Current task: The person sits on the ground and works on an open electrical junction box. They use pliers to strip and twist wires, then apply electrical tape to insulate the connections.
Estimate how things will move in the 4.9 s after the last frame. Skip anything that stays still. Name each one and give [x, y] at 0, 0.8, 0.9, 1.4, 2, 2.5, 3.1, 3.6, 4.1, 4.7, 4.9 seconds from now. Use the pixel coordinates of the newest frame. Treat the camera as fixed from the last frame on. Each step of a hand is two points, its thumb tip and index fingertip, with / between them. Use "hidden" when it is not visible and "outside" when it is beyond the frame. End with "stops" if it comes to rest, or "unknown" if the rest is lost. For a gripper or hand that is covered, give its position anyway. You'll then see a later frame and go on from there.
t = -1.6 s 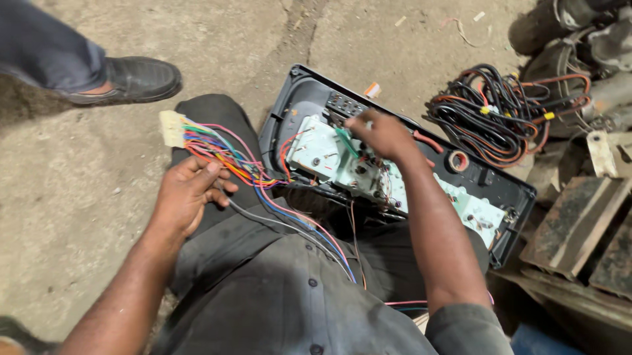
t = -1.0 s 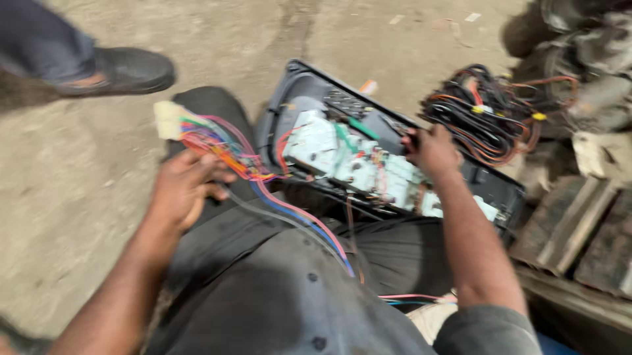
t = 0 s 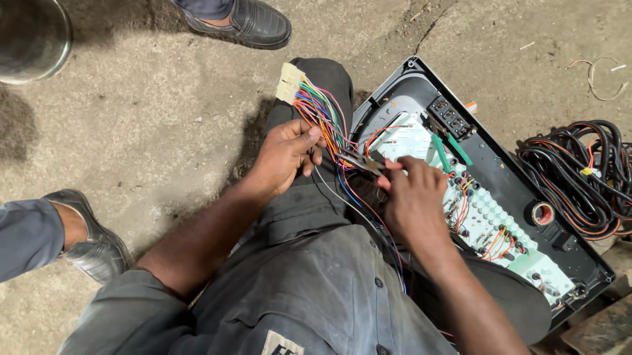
red-handled pliers: [383, 172] [360, 173] [354, 185] [398, 170] [379, 178] [374, 177] [413, 183] [501, 176] stops
green-handled wire stripper: [443, 141] [443, 141] [443, 141] [443, 141] [443, 141] [443, 141] [443, 141] [443, 141] [441, 141] [331, 142] [330, 142]
left hand: [315, 130]/[318, 138] [317, 132]/[317, 140] [318, 132]/[318, 141] [326, 136]/[328, 140] [341, 144]/[341, 152] [340, 138]/[338, 148] [326, 137]/[326, 146] [305, 147]/[309, 142] [304, 140]/[306, 144] [312, 135]/[317, 139] [305, 133]/[310, 137]
right hand: [394, 190]/[393, 170] [368, 189]/[369, 184] [363, 208]/[358, 209] [386, 188]/[386, 173] [385, 203]/[382, 186] [380, 200]/[384, 182] [400, 209]/[393, 197] [487, 178]/[508, 172] [426, 152]/[447, 142] [363, 163]/[345, 152] [336, 167]/[328, 166]

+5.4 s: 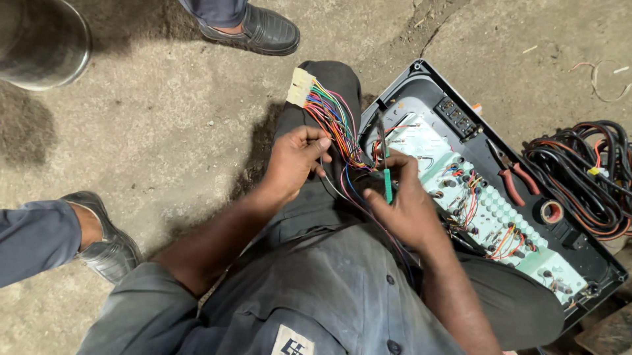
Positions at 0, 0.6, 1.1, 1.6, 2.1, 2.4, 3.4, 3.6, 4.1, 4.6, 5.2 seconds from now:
green-handled wire stripper: [386, 167] [354, 182] [354, 180] [354, 182] [410, 173] [383, 193] [374, 194] [376, 192] [374, 192] [370, 188] [395, 185]
left hand: [327, 142]/[329, 141] [331, 140]/[334, 138] [337, 143]/[338, 138] [338, 144]/[339, 139] [331, 150]/[328, 143] [350, 157]/[349, 155] [361, 151]/[361, 151] [361, 147]/[362, 146] [360, 145]/[359, 146] [360, 151]/[360, 150] [344, 145]/[343, 146]
right hand: [369, 195]/[386, 162] [351, 219]/[342, 195] [347, 221]/[339, 187] [349, 214]/[348, 183] [386, 206]/[388, 178] [371, 222]/[369, 192] [370, 232]/[355, 200] [369, 229]/[356, 197] [366, 229]/[352, 197] [359, 222]/[352, 192] [379, 212]/[377, 191]

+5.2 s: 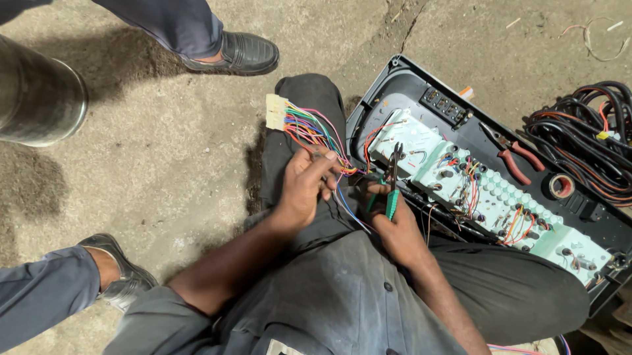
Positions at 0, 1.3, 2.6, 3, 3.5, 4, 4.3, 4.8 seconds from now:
green-handled wire stripper: [389, 185] [366, 157] [362, 193] [393, 171] [481, 145] stops
left hand: [330, 155]/[330, 156] [344, 168]/[343, 172] [345, 160]/[347, 164] [340, 161]/[341, 166] [319, 172]/[322, 169] [312, 166]/[317, 179] [308, 167]/[318, 168] [315, 165]/[316, 171]
right hand: [378, 215]/[372, 194] [348, 176]/[354, 169] [360, 217]/[360, 193] [386, 198]/[384, 179] [457, 152]/[488, 146] [357, 154]/[344, 160] [358, 167]/[345, 172] [353, 170]/[345, 172]

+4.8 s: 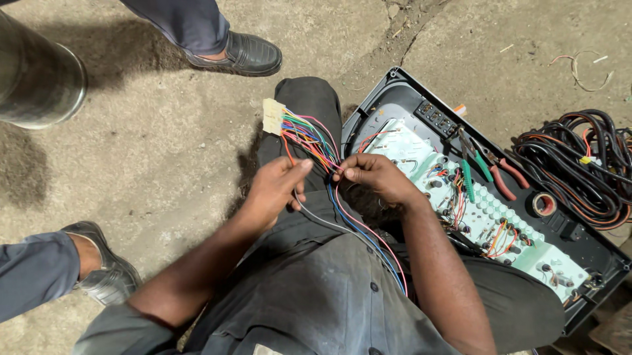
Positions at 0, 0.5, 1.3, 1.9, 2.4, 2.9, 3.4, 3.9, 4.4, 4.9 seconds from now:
left hand: [306, 164]/[307, 171] [319, 165]/[315, 171] [302, 172]/[301, 168] [299, 168]/[301, 176] [298, 176]/[307, 165] [302, 177]/[307, 163] [304, 175]/[309, 161] [295, 176]/[299, 170] [285, 177]/[284, 159] [298, 179]/[291, 181]
right hand: [343, 172]/[336, 174] [347, 160]/[341, 158] [334, 170]/[333, 170] [342, 162]/[333, 166] [329, 170]/[325, 161] [313, 182]/[308, 172] [313, 184]/[310, 173] [330, 197]/[330, 174] [535, 204]/[552, 198] [532, 205]/[548, 196]

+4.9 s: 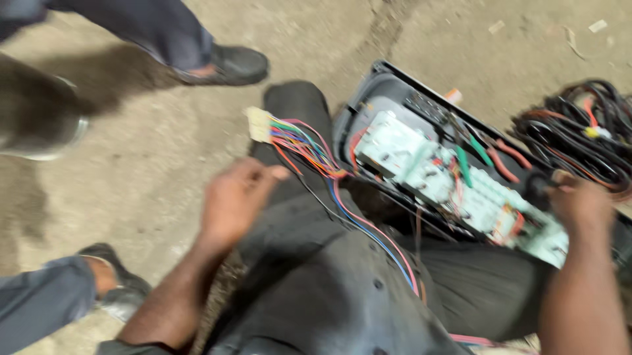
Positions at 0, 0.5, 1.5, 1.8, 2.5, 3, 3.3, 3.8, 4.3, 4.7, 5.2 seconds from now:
multicolored wire harness with cream connector: [304, 150] [304, 150] [301, 145] [302, 143] [302, 141] [296, 142] [297, 143] [301, 141] [299, 137] stops
black electrical tape roll with red core: [541, 187] [430, 145] [295, 190] [294, 186] [292, 188] hidden hidden hidden [317, 159] [316, 160] [318, 167]
left hand: [289, 183]/[284, 185] outside/[414, 337] [309, 214]/[297, 167] [306, 209]/[295, 164] [311, 208]/[302, 164] outside/[334, 339] outside/[323, 353] [301, 329]/[327, 287] [330, 172]/[328, 157] [333, 179]/[331, 164] [330, 176]/[327, 170]
right hand: [539, 185]/[555, 174] [426, 166]/[437, 159] [333, 177]/[331, 163] [345, 170]/[339, 162] [344, 156]/[341, 159] [338, 169]/[328, 168] [338, 168]/[330, 172] [342, 163]/[335, 163] [346, 162]/[346, 150] [344, 163]/[345, 155] [346, 161]/[345, 155]

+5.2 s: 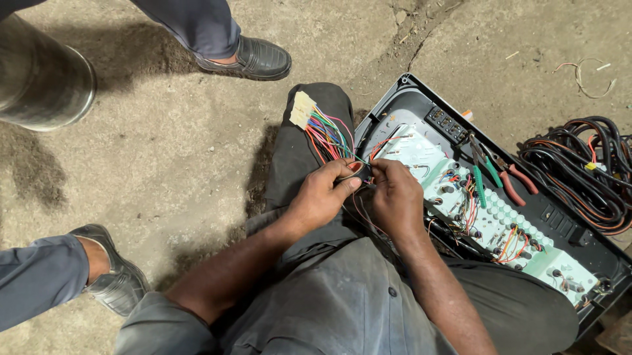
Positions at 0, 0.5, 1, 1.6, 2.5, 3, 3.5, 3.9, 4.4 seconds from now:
black electrical tape roll with red core: [354, 173] [358, 174] [378, 156] [351, 176] [369, 156] [364, 159] [367, 156] [351, 177] [376, 181]
left hand: [357, 182]/[354, 176] [355, 181]/[353, 189] [346, 164]/[347, 156] [352, 178]/[349, 176] [351, 169]/[348, 157] [338, 172]/[348, 161] [350, 169]/[354, 150] [352, 161]/[354, 159] [354, 163]/[352, 173]
right hand: [375, 169]/[376, 163] [369, 182]/[370, 174] [365, 177]/[362, 184] [369, 177]/[370, 175] [360, 180]/[363, 180] [363, 176]/[362, 171] [356, 180]/[354, 181] [359, 177]/[358, 175] [364, 176]/[363, 165]

